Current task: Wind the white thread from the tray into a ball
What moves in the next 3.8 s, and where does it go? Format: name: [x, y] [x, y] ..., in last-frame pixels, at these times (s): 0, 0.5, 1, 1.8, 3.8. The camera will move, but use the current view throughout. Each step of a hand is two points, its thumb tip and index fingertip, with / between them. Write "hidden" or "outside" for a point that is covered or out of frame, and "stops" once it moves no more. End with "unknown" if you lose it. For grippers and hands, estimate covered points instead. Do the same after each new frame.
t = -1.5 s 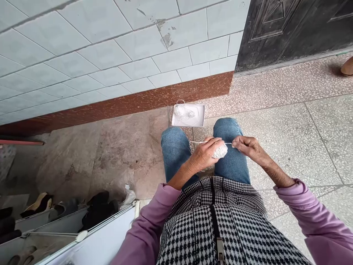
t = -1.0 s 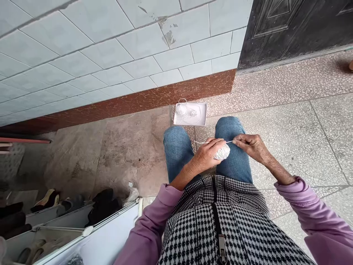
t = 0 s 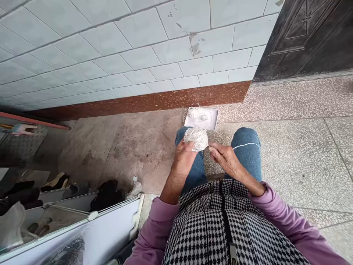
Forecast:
white thread ball: [196, 139] [216, 160] [207, 151] [193, 152] [180, 151]
left hand: [194, 141]/[198, 134] [214, 159]/[218, 153] [211, 157]/[206, 145] [187, 156]/[196, 142] [166, 146]/[187, 141]
right hand: [208, 150]/[205, 154] [220, 145]/[222, 153] [209, 168]/[213, 176] [213, 163]/[218, 173] [244, 132]/[238, 132]

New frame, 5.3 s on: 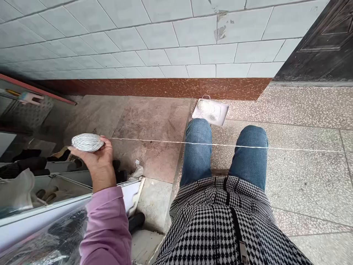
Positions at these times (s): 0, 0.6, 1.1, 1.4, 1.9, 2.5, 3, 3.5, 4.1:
white thread ball: [88, 142] [152, 128] [199, 141] [214, 152] [207, 147] [220, 165] [216, 154] [195, 154] [221, 176]
left hand: [71, 149]/[89, 136] [123, 114]/[157, 117] [195, 133]/[198, 134] [217, 148]/[216, 147] [205, 146]/[208, 141] [214, 159]/[221, 154] [221, 164]/[212, 146] [184, 154]/[198, 141] [218, 176]/[225, 165]

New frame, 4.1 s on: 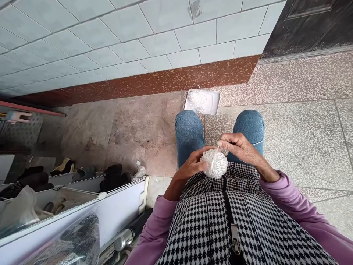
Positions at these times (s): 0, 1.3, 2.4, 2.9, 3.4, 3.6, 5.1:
white thread ball: [214, 163] [190, 133] [160, 128] [192, 130] [216, 146] [215, 149] [101, 140]
left hand: [210, 164]/[219, 152] [176, 131]/[188, 125] [145, 126]/[156, 122] [182, 127]/[188, 124] [214, 146]/[215, 137] [210, 151]/[216, 139] [86, 143]/[101, 135]
right hand: [217, 141]/[225, 150] [214, 135]/[207, 126] unknown

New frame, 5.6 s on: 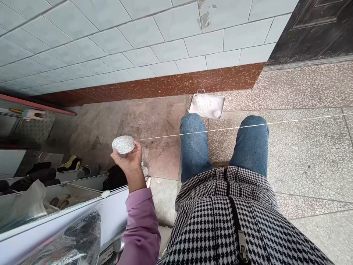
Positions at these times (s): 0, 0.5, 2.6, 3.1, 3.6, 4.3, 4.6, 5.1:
white thread ball: [124, 144] [189, 131] [184, 118] [208, 131] [218, 140] [208, 144] [155, 123] [117, 142]
left hand: [111, 147]/[119, 143] [172, 133]/[177, 122] [173, 118]/[181, 113] [212, 134]/[203, 125] [215, 145]/[214, 132] [202, 143]/[212, 135] [147, 125]/[151, 121] [108, 141]/[113, 140]

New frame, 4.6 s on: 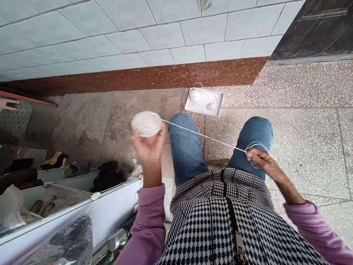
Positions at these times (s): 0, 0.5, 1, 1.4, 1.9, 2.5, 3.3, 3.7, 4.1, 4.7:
white thread ball: [147, 124] [104, 141] [165, 126] [194, 126] [202, 133] [206, 134] [204, 135] [198, 142] [215, 159] [193, 139]
left hand: [138, 127]/[142, 121] [95, 141]/[100, 140] [156, 128]/[158, 123] [195, 128]/[192, 120] [201, 135]/[201, 126] [211, 142]/[200, 124] [210, 141]/[199, 127] [197, 144]/[200, 134] [208, 164]/[215, 145] [187, 143]/[199, 130]
right hand: [248, 156]/[250, 162] outside [254, 121]/[252, 126] [207, 154]/[206, 162] [213, 152]/[210, 153] [211, 152]/[207, 153] [217, 152]/[216, 161] [214, 157]/[217, 166] [227, 147]/[230, 156] [225, 158]/[222, 163]

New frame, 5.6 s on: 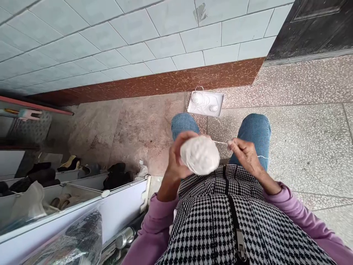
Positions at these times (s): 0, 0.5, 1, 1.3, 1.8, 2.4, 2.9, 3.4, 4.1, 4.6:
white thread ball: [200, 155] [209, 166] [200, 138] [190, 143] [217, 169] [216, 152] [214, 172] [209, 168] [183, 180] [122, 154]
left hand: [196, 165]/[196, 137] [206, 178]/[206, 148] [197, 143]/[195, 125] [180, 146]/[190, 129] [211, 178]/[228, 157] [221, 159]/[223, 147] [215, 189]/[225, 166] [208, 174]/[220, 161] [173, 192]/[197, 177] [132, 154]/[124, 151]
right hand: [229, 143]/[233, 155] [238, 133]/[237, 139] [229, 159]/[225, 160] [235, 148]/[233, 154] [232, 146]/[233, 155] [229, 151]/[233, 160] [234, 143]/[235, 145] [269, 153]/[266, 140] [269, 151]/[267, 153] unknown

